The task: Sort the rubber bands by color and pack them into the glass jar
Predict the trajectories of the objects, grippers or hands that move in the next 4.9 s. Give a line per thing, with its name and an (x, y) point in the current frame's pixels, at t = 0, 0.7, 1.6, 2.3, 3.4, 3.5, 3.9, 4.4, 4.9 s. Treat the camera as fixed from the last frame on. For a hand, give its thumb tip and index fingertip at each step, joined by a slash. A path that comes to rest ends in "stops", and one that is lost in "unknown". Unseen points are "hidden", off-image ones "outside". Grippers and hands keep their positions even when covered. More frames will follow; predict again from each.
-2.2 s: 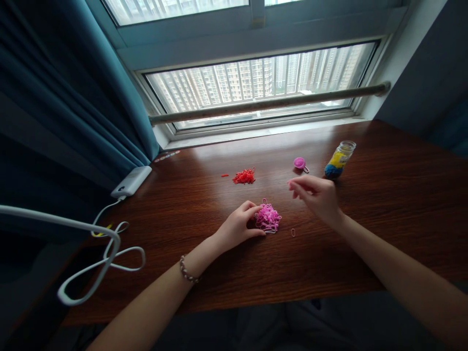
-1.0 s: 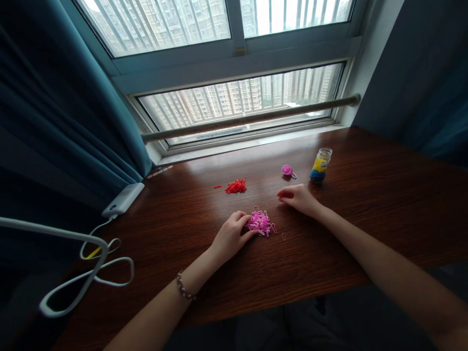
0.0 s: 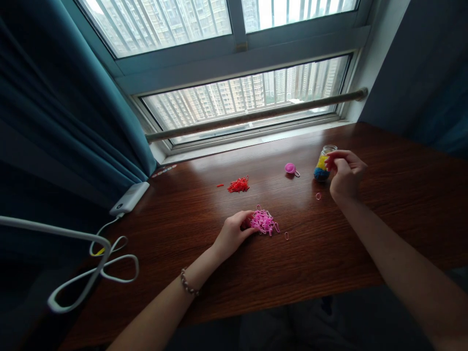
glass jar: (325, 164) (325, 164) (323, 161) (283, 194) (277, 206) stops
left hand: (258, 230)/(257, 215) (258, 229)/(257, 214) (265, 219)/(264, 218) (255, 202)/(258, 202) (256, 208)/(257, 204) (256, 207)/(255, 203) (254, 204)/(256, 200) (258, 201)/(257, 199) (257, 200)/(256, 201)
right hand: (336, 161)/(327, 156) (302, 196)/(300, 196) (310, 171)/(323, 162) (290, 205)/(279, 188) (284, 217)/(273, 200) stops

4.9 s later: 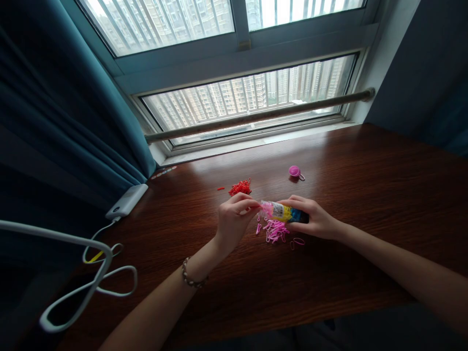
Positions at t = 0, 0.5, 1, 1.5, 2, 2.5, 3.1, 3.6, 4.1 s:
glass jar: (284, 213) (284, 211) (278, 204) (229, 191) (231, 202) (237, 207) (240, 208) stops
bunch of pink rubber bands: (276, 231) (276, 231) (276, 231) (273, 231) (268, 233) (272, 231) (272, 234) (275, 243) (275, 243)
left hand: (261, 207)/(260, 208) (258, 204)/(258, 193) (272, 220)/(263, 192) (237, 204)/(230, 190) (235, 212)/(229, 197) (240, 215)/(235, 200) stops
right hand: (288, 227)/(278, 207) (288, 225)/(278, 205) (285, 224)/(276, 204) (271, 244)/(259, 217) (262, 229)/(261, 231) (279, 235)/(272, 226) (265, 213)/(266, 215) (260, 205)/(259, 204) (261, 196)/(260, 195)

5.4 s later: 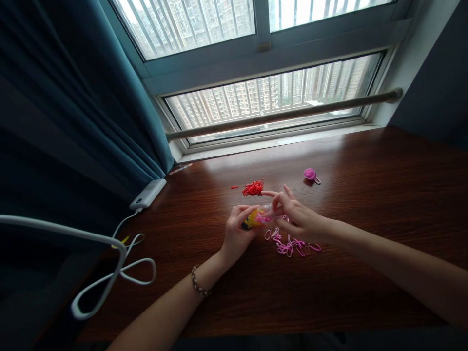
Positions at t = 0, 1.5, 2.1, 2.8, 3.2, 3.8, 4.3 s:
glass jar: (257, 217) (248, 204) (255, 208) (258, 210) (255, 209) (257, 213) (249, 202)
bunch of pink rubber bands: (293, 246) (289, 244) (303, 251) stops
left hand: (263, 225)/(258, 208) (253, 213)/(247, 198) (253, 215)/(252, 200) (257, 218)/(255, 202) (258, 218)/(255, 201) (259, 221)/(258, 204) (252, 212)/(247, 197)
right hand: (277, 218)/(270, 210) (290, 250)/(283, 248) (276, 203)/(276, 202) (277, 203)/(277, 204) (277, 201)/(273, 198) (268, 231)/(258, 215) (276, 208)/(266, 199)

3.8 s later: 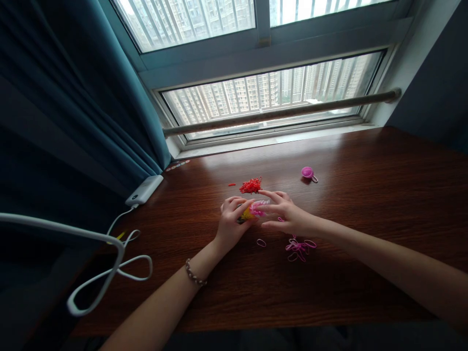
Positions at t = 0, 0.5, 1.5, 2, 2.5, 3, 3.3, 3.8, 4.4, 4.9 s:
glass jar: (253, 211) (245, 200) (242, 198) (246, 202) (255, 210) (255, 209) (253, 209) (248, 200) stops
bunch of pink rubber bands: (298, 249) (298, 249) (287, 244) (280, 224) (271, 204) (265, 204) (261, 204) (252, 197) stops
left hand: (256, 218)/(254, 201) (249, 210)/(244, 194) (246, 208)/(242, 194) (250, 211)/(245, 196) (256, 218)/(256, 202) (256, 218)/(255, 201) (256, 218)/(254, 201) (251, 211)/(246, 196) stops
right hand: (263, 228)/(255, 212) (272, 205)/(263, 196) (292, 262)/(280, 231) (279, 226)/(279, 227) (272, 203)/(274, 201) (273, 199)/(271, 198) (271, 202)/(269, 201) (274, 201)/(269, 199) (289, 259)/(283, 235) (293, 244)/(288, 246)

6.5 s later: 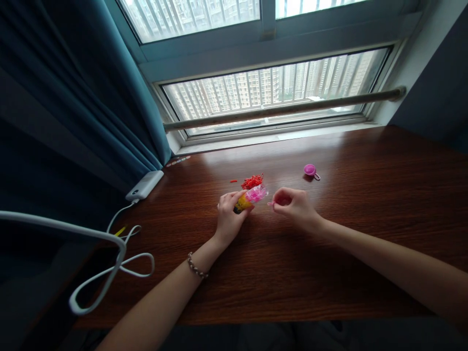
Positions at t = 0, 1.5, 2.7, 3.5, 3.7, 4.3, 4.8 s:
glass jar: (249, 199) (253, 201) (256, 207) (256, 207) (257, 205) (312, 163) (309, 169)
bunch of pink rubber bands: (255, 195) (258, 195) (261, 204) (259, 205) (260, 203) (317, 157) (310, 165)
left hand: (252, 207)/(247, 192) (257, 211)/(252, 195) (261, 215)/(256, 197) (260, 216)/(255, 197) (259, 216)/(255, 197) (257, 210)/(252, 193) (254, 208)/(253, 196)
right hand: (272, 206)/(274, 206) (282, 198)/(274, 185) (271, 209)/(272, 185) (271, 212)/(267, 191) (268, 214)/(271, 186) (306, 161)/(313, 157) (305, 167)/(313, 161)

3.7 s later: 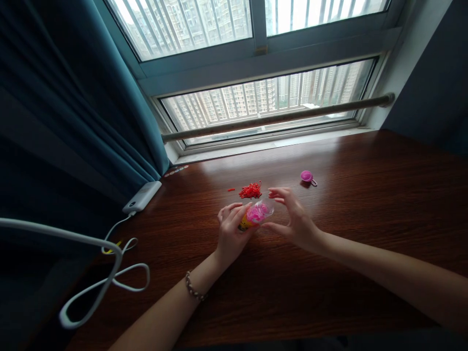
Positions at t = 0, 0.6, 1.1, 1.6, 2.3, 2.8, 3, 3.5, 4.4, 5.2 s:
glass jar: (255, 214) (308, 171) (306, 176) (307, 175) (307, 177) (307, 177) (307, 177) (307, 177) (307, 177) (290, 207)
bunch of pink rubber bands: (257, 213) (311, 164) (306, 172) (309, 172) (309, 171) (309, 171) (309, 171) (309, 171) (308, 173) (282, 205)
bunch of red rubber bands: (251, 191) (251, 191) (251, 191) (251, 191) (248, 194) (261, 219) (262, 219) (257, 222) (269, 230) (269, 229)
left hand: (258, 226)/(252, 207) (255, 220)/(249, 203) (252, 218)/(250, 205) (248, 216)/(247, 205) (235, 193)/(232, 187) (243, 199)/(247, 191) (240, 195)/(241, 190) (253, 205)/(256, 204) (258, 236)/(267, 228) (255, 208)/(258, 207)
right hand: (265, 225)/(267, 196) (302, 169)/(308, 164) (301, 174)/(308, 169) (301, 176)/(311, 166) (249, 189)/(252, 181) (274, 207)/(268, 211) (273, 207)/(267, 208) (269, 225)/(260, 214) (301, 182)/(322, 163) (293, 217)/(285, 197)

